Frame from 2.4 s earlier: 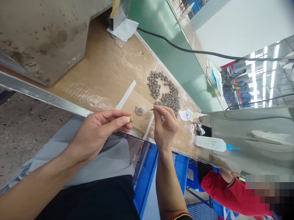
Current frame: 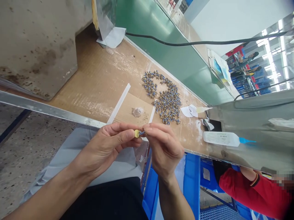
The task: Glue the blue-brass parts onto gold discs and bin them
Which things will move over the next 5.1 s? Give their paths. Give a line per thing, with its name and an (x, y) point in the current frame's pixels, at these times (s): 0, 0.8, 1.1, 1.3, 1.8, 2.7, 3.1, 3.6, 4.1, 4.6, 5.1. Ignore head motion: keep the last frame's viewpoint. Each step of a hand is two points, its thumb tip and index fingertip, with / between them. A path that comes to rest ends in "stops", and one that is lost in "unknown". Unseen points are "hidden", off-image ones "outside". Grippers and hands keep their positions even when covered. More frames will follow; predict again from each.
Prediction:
small gold disc: (137, 133) (137, 135) (138, 135) (137, 135) (139, 132) (141, 134) (140, 135) (143, 137) (143, 140) (152, 144) (183, 167)
blue and brass part: (142, 133) (141, 135) (141, 135) (141, 135) (141, 135) (143, 137) (141, 137) (145, 143) (146, 147) (152, 148) (182, 171)
left hand: (137, 131)/(139, 129) (139, 132)/(140, 131) (140, 133)/(140, 132) (139, 132)/(139, 132) (142, 131)/(143, 131) (142, 138)/(142, 138) (140, 138)/(140, 140) (142, 139)/(142, 139) (138, 142)/(143, 143) (152, 146)/(147, 146) (179, 173)/(168, 164)
right hand: (148, 133)/(146, 131) (148, 135)/(144, 134) (149, 136)/(145, 134) (150, 136)/(145, 134) (150, 137)/(145, 133) (144, 145)/(144, 142) (143, 144)/(143, 143) (149, 137)/(147, 134) (146, 140)/(146, 138) (154, 147)/(157, 140) (186, 166)/(181, 164)

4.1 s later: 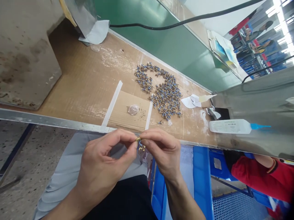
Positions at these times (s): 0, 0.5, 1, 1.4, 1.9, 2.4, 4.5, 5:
small gold disc: (138, 139) (149, 143) (188, 161) hidden hidden hidden hidden hidden
blue and brass part: (142, 147) (150, 147) (187, 166) hidden hidden hidden hidden hidden
blue and brass part: (160, 123) (160, 123) (160, 123) (160, 123) (160, 123) (160, 123) (162, 120) (142, 108)
left hand: (134, 142)/(138, 143) (150, 145)/(145, 145) (184, 169)/(172, 160) (175, 164)/(164, 158) (171, 158)/(163, 156) (171, 157)/(165, 158) unknown
right hand: (141, 140)/(139, 138) (151, 146)/(153, 138) (191, 161)/(187, 159) (174, 142)/(172, 143) (170, 141)/(169, 142) (186, 143)/(181, 146) (162, 123)/(160, 120) (146, 109)/(144, 107)

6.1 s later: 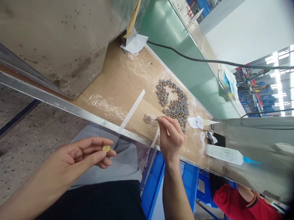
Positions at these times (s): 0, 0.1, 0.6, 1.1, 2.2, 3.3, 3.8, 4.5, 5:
small gold disc: (106, 149) (106, 148) (110, 151) (120, 148) (138, 148) (150, 148) stops
blue and brass part: (155, 119) (155, 119) (159, 118) (158, 119) (151, 145) (154, 147) stops
left hand: (110, 151)/(110, 144) (109, 150)/(110, 144) (114, 151)/(115, 148) (121, 148)/(121, 146) (141, 150)/(140, 142) (152, 149)/(150, 143) stops
right hand: (161, 122)/(156, 119) (162, 122)/(157, 119) (164, 121)/(160, 117) (165, 121)/(161, 117) (156, 144)/(157, 142) (156, 148)/(162, 148) (157, 149)/(161, 149) (159, 150)/(163, 151) (159, 150)/(163, 151)

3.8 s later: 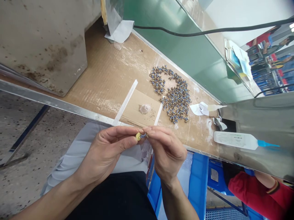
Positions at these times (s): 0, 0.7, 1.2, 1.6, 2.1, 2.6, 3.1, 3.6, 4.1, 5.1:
small gold disc: (138, 136) (139, 137) (140, 136) (142, 133) (142, 131) (141, 131) (144, 136) (144, 134) (149, 140) (180, 166)
blue and brass part: (143, 136) (144, 137) (144, 136) (146, 135) (143, 135) (142, 137) (145, 143) (144, 141) (151, 135) (180, 170)
left hand: (140, 137)/(139, 131) (141, 138)/(138, 132) (141, 138)/(140, 132) (143, 137)/(143, 132) (140, 133)/(139, 130) (139, 133)/(135, 128) (141, 138)/(142, 135) (140, 137)/(141, 131) (149, 138)/(147, 133) (179, 166)/(172, 154)
right hand: (149, 136)/(148, 135) (150, 138)/(149, 136) (151, 138)/(150, 136) (150, 142)/(152, 139) (146, 145)/(147, 141) (149, 146)/(155, 137) (144, 139)/(145, 135) (143, 138)/(145, 133) (151, 141)/(151, 138) (188, 170)/(186, 169)

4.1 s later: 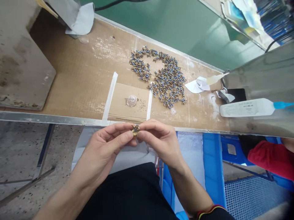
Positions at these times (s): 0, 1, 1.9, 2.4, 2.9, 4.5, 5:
small gold disc: (135, 133) (181, 152) hidden hidden hidden hidden hidden
blue and brass part: (136, 128) (182, 155) hidden hidden hidden hidden hidden
left hand: (135, 132)/(133, 127) (181, 152)/(173, 140) (167, 152)/(161, 143) (165, 149)/(158, 144) (165, 147)/(160, 145) unknown
right hand: (136, 134)/(136, 131) (189, 155)/(187, 153) (180, 132)/(180, 133) (178, 130)/(178, 131) (197, 132)/(192, 136) unknown

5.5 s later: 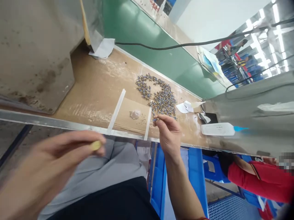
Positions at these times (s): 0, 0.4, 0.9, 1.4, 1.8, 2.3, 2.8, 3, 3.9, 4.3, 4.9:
small gold disc: (96, 145) (115, 129) (115, 130) (116, 130) (116, 130) (117, 130) (121, 133) (126, 133) (130, 136) (133, 136) (130, 136)
blue and brass part: (156, 120) (142, 114) (137, 114) (141, 113) (141, 113) (142, 113) (148, 120) (138, 130) (147, 131) (149, 128) (141, 136)
left hand: (105, 138)/(105, 135) (117, 129)/(117, 124) (116, 130)/(117, 126) (117, 130)/(118, 126) (117, 130)/(118, 126) (117, 130)/(118, 126) (121, 132)/(123, 128) (126, 133)/(126, 128) (133, 138)/(133, 132) (135, 137)/(135, 132) (130, 135)/(132, 132)
right hand: (157, 120)/(158, 117) (146, 114)/(142, 113) (143, 113)/(138, 113) (147, 112)/(141, 110) (147, 113)/(142, 111) (148, 113)/(143, 111) (151, 120)/(149, 117) (143, 131)/(141, 128) (149, 131)/(149, 127) (148, 129)/(148, 125) (145, 134)/(145, 132)

